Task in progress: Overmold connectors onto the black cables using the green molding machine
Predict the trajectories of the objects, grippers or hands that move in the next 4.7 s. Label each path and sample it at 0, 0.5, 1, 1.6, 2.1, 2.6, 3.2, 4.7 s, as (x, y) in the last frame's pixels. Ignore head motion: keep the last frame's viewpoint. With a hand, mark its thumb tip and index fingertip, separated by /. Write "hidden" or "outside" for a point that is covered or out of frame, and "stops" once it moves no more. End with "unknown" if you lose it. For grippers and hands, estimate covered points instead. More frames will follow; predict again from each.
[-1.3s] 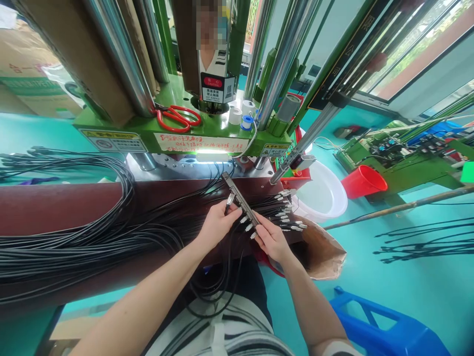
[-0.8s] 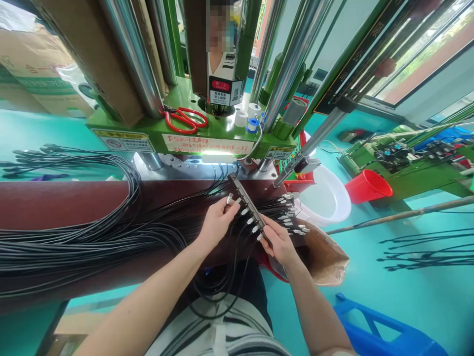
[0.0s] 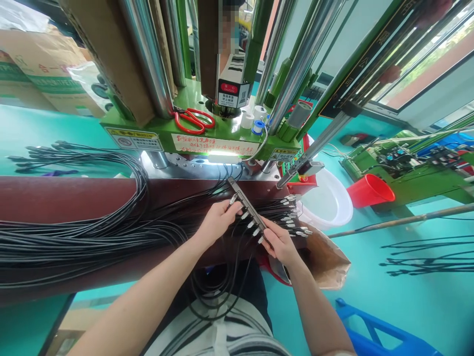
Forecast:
metal connector holder bar: (249, 207) (247, 206) (245, 208) (268, 211) (235, 200) (226, 200) (230, 199) (230, 199)
bunch of black cables with connectors: (237, 271) (236, 269) (235, 270) (249, 262) (245, 243) (245, 237) (248, 231) (248, 231)
left hand: (240, 203)/(236, 214) (238, 200)/(225, 216) (236, 201)/(223, 217) (234, 211)/(234, 205) (228, 218)/(224, 219) (205, 180)/(201, 186) (204, 186)/(203, 192) (204, 186)/(203, 192)
right hand: (264, 229)/(255, 217) (264, 228)/(255, 217) (263, 231)/(253, 218) (283, 229)/(276, 221) (261, 201)/(250, 201) (243, 192)/(244, 195) (245, 189)/(244, 193) (246, 162)/(245, 159)

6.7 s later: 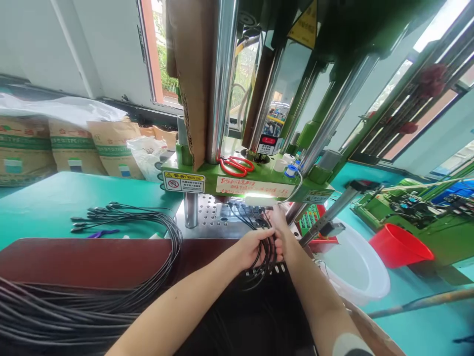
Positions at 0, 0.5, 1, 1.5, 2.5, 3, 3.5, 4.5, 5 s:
metal connector holder bar: (250, 203) (253, 211) (260, 236) (262, 236) (262, 236) (262, 236) (262, 236) hidden hidden
bunch of black cables with connectors: (272, 306) (272, 306) (272, 306) (270, 320) (263, 243) (255, 243) (249, 243) stops
bunch of black cables with connectors: (263, 252) outside (80, 221) hidden hidden hidden hidden hidden hidden
left hand: (273, 230)/(278, 235) (245, 300)/(242, 323) (101, 200)/(95, 207) (162, 231)/(158, 240) (274, 239)/(272, 238) unknown
right hand: (272, 200)/(268, 205) (277, 212)/(275, 213) (282, 240)/(281, 236) (290, 264)/(277, 258) unknown

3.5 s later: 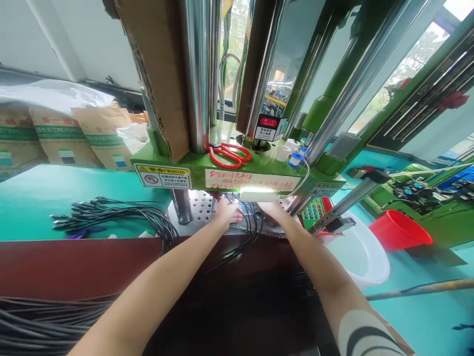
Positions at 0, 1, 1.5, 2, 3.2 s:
right hand: (255, 194)/(255, 193) (252, 201)/(251, 198) (253, 199)/(250, 195) (247, 196)/(244, 200) (244, 202)/(244, 200)

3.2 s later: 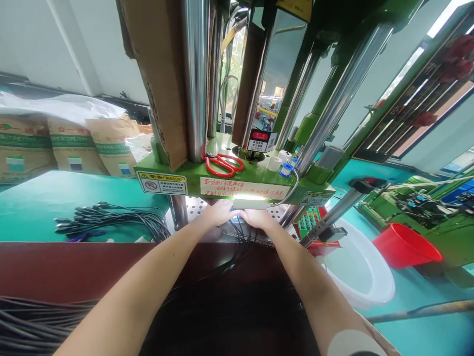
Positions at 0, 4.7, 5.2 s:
right hand: (239, 210)/(240, 208) (314, 346)/(315, 330) (313, 345)/(314, 332)

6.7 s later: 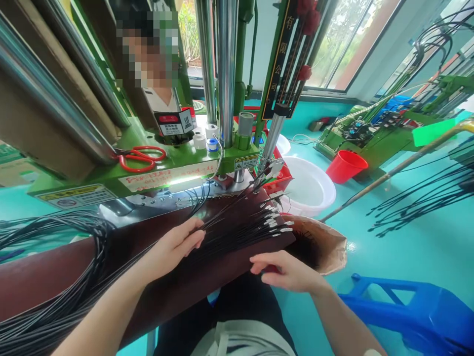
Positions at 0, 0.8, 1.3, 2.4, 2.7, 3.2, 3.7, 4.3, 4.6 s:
bunch of black cables with connectors: (204, 225) (223, 228) (223, 230) (249, 207) (256, 205) (264, 208) (271, 214) (261, 268) (253, 262)
left hand: (203, 231)/(200, 241) (211, 233)/(209, 236) (206, 235)/(206, 239) (260, 206)/(253, 210) (266, 198)/(261, 204) (279, 201)/(273, 206) (285, 208)/(279, 212) (286, 236)/(281, 239) (274, 238)/(270, 244)
right hand: (264, 279)/(249, 258) (259, 210)/(252, 208) (260, 211)/(254, 210) (277, 192)/(274, 189) (297, 185)/(283, 187) (299, 187)/(285, 189) (291, 203)/(293, 197) (279, 217)/(258, 207) (268, 221)/(248, 211)

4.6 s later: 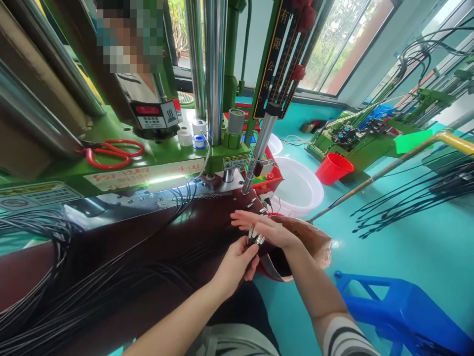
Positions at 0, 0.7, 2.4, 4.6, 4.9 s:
metal connector holder bar: hidden hidden (236, 214) (227, 217) (225, 220)
bunch of black cables with connectors: (238, 267) (212, 284) (217, 293) (214, 288) (211, 288)
left hand: (261, 242)/(256, 248) (227, 243)/(229, 248) (239, 237)/(234, 241) (222, 227)/(216, 236) (211, 221)/(207, 229)
right hand: (255, 225)/(235, 213) (217, 206)/(208, 198) (249, 232)/(242, 219) (243, 238)/(237, 224) (242, 239)/(235, 225)

